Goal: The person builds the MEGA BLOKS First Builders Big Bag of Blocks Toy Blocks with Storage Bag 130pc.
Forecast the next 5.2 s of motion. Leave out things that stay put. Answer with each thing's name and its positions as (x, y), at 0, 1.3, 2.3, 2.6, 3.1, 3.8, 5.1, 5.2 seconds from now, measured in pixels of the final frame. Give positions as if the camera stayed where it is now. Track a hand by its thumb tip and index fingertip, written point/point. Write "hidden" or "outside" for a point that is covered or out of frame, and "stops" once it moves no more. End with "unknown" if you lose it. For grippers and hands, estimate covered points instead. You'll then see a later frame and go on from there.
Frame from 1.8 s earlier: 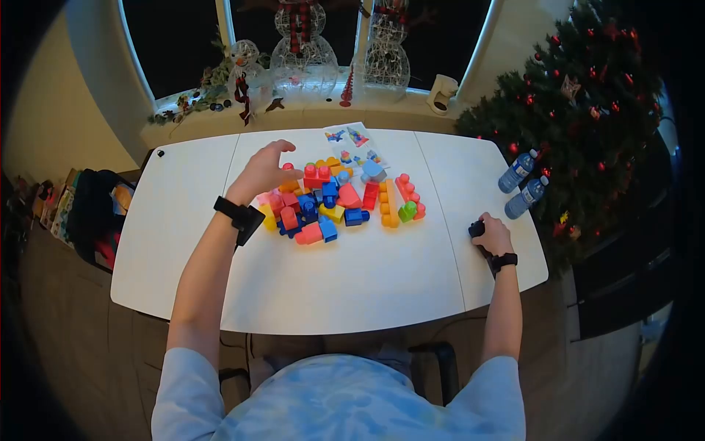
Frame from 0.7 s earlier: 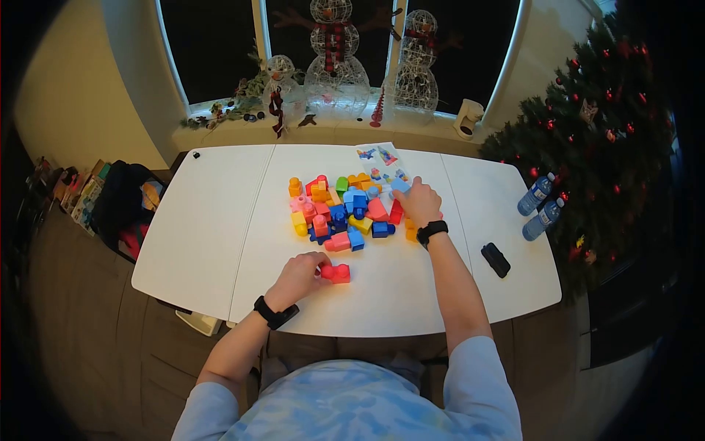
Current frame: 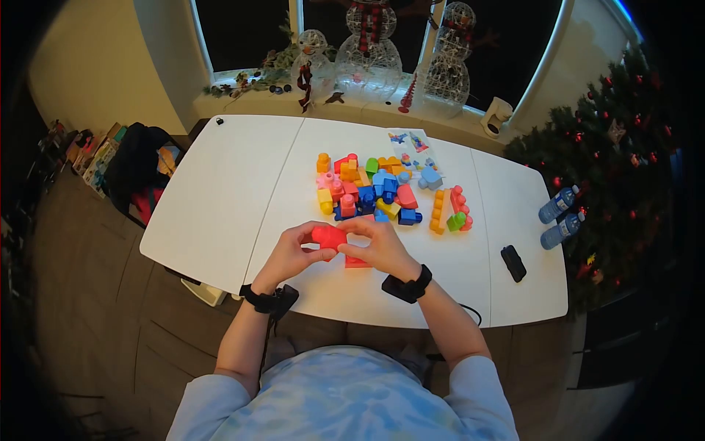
red two-stud block: (328, 236) (321, 264) stops
red two-stud block: (357, 260) (344, 266) (345, 266) (346, 266) (349, 267) (349, 269) (349, 271) (348, 275)
red two-stud block: (345, 162) (345, 162) (379, 239) (373, 262) (378, 265) (373, 270) (379, 271) (376, 275)
long pink four-stud block: (460, 206) (460, 206) (460, 206) (460, 206) (460, 206) (460, 206) (363, 246) (350, 258)
left hand: (334, 254)/(333, 226) (328, 273)/(325, 256) (327, 272)/(325, 259) (329, 274)/(326, 255) (332, 276)/(326, 257) (333, 276)/(330, 260) (328, 280)/(329, 259) (326, 279)/(327, 257)
right hand: (343, 246)/(341, 222) (360, 150)/(353, 139) (370, 235)/(388, 228) (371, 265)/(383, 248) (368, 274)/(368, 255) (360, 279)/(361, 260) (379, 250)/(376, 234) (365, 260)/(360, 247)

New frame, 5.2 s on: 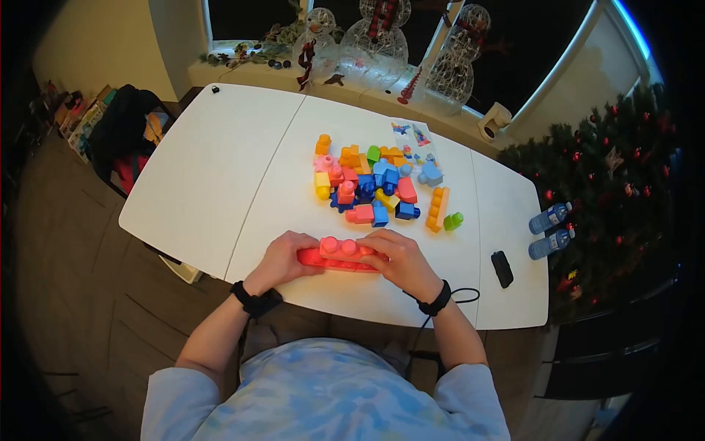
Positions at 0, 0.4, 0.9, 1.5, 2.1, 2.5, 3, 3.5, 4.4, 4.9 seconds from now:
long pink four-stud block: (349, 250) (339, 256) (368, 238) (369, 238) (369, 238) (369, 238) (363, 233) (337, 260) (343, 260) (344, 260)
long orange four-stud block: (437, 209) (437, 209) (437, 209) (440, 203) (438, 220) (436, 225) (436, 225) (436, 225) (437, 221) (363, 201)
left hand: (318, 269)/(320, 245) (320, 269)/(321, 247) (324, 268)/(325, 250) (325, 269)/(324, 249) (322, 270)/(323, 249) (322, 270)/(323, 249) (322, 269)/(323, 247) (325, 269)/(324, 246) (328, 269)/(326, 250) (320, 276)/(310, 207)
right hand: (365, 254)/(361, 239) (354, 262)/(349, 246) (376, 239)/(379, 228) (429, 218)/(439, 207) (441, 224)/(444, 218) (418, 224)/(422, 217) (374, 244)/(376, 225) (351, 265)/(346, 251) (428, 231)/(445, 227) (383, 246)/(381, 219)

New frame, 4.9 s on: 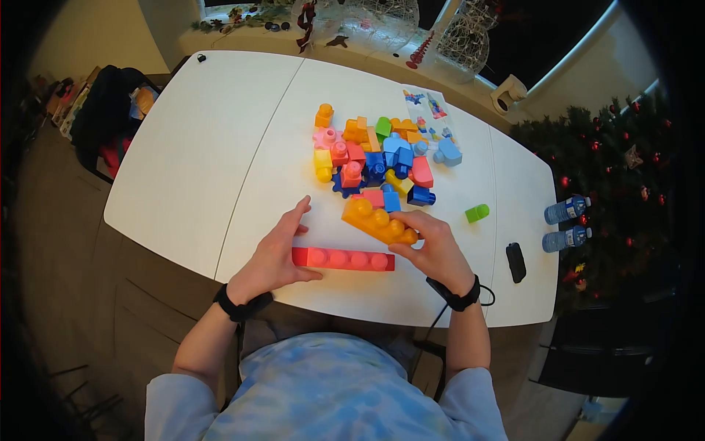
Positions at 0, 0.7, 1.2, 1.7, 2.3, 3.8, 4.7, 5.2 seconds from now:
long orange four-stud block: (379, 223) (334, 215) (326, 231) (282, 230) (285, 235) hidden (338, 265) (330, 266)
pink one-stud block: (351, 173) (351, 173) (351, 175) (323, 233) stops
pink one-stud block: (339, 152) (339, 152) (339, 152) (339, 152) (339, 152) (339, 243) stops
left hand: (321, 276)/(308, 197) (319, 269)/(322, 220) (320, 268)/(322, 218) (320, 266)/(315, 204) (318, 267)/(316, 224) (320, 269)/(318, 228) stops
right hand: (394, 245)/(393, 213) (367, 239)/(361, 226) (355, 176)/(350, 161) (327, 237)/(321, 221) (323, 239)/(323, 235) (339, 243)/(333, 231) (346, 146)/(354, 130) (344, 151)/(346, 130)

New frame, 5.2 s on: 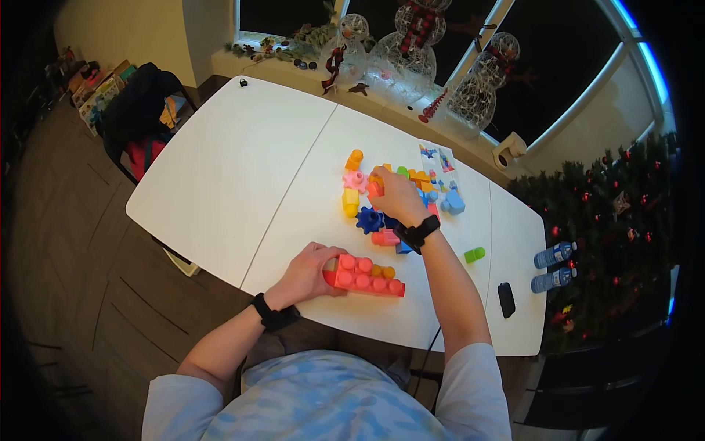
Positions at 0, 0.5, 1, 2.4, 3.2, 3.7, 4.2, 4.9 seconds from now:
long pink four-stud block: (369, 283) (369, 283) (368, 283) (366, 283) (367, 282) (369, 284) (370, 284) (350, 281)
pink one-stud block: (376, 189) (387, 260) (380, 267) (377, 268) (379, 268) (380, 270) (381, 268) hidden
pink one-stud block: (384, 237) (384, 237) (384, 237) (399, 270) (397, 272) (395, 273) (395, 270) hidden
orange two-stud block: (380, 176) (380, 176) (380, 176) (380, 176) (380, 176) (381, 176) (383, 220) (365, 272)
right hand: (372, 192)/(376, 175) (389, 263)/(386, 242) (384, 264)/(379, 258) (403, 273)/(401, 260) (399, 269)/(397, 262) (385, 171)/(378, 156) (383, 226)/(384, 203) (361, 290)/(365, 254)

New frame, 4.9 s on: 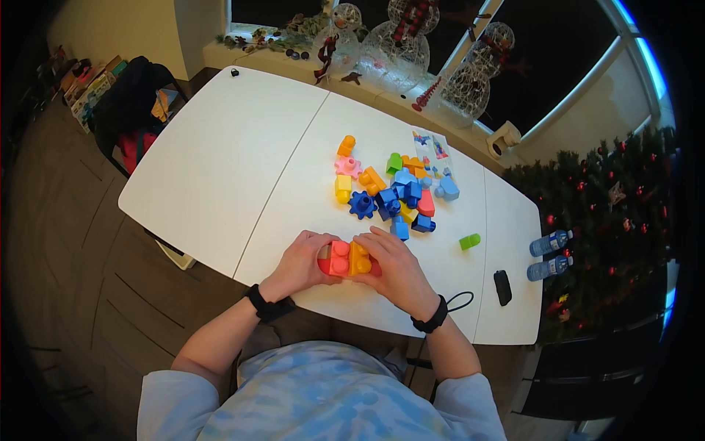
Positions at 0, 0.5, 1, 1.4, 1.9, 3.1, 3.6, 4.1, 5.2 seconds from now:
long pink four-stud block: (344, 268) (344, 269) (365, 271) (364, 272) hidden (338, 269) (338, 268) hidden (357, 275)
orange two-stud block: (371, 181) (371, 181) (371, 181) (370, 176) (385, 250) (389, 260) (385, 264) (379, 265) (377, 261)
right hand: (355, 276)/(359, 240) (350, 275)/(349, 233) (378, 190)/(384, 165) (370, 173)/(374, 159) (391, 246)/(376, 224) (368, 276)/(370, 230) (359, 276)/(359, 231) (356, 277)/(353, 241) (345, 137)/(348, 130)

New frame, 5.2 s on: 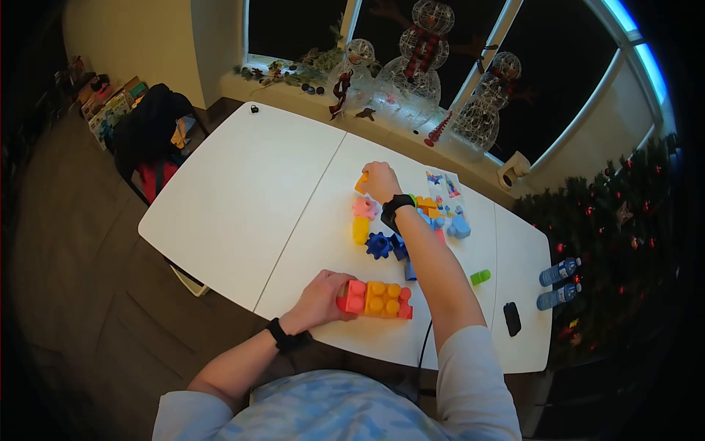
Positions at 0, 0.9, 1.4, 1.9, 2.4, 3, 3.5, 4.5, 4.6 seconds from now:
long pink four-stud block: (372, 312) (358, 305) (374, 311) stops
orange one-stud block: (363, 183) (360, 285) stops
orange one-stud block: (435, 213) (435, 213) (434, 212) (432, 212) (448, 209) (413, 293) (412, 292) stops
right hand: (362, 180)/(364, 172) (361, 290)/(359, 278) (406, 243)/(408, 215) (443, 215)/(438, 207) (452, 213)/(452, 201) (416, 297)/(415, 282) (416, 296)/(415, 287) (427, 200)/(425, 191) (427, 202)/(427, 192)

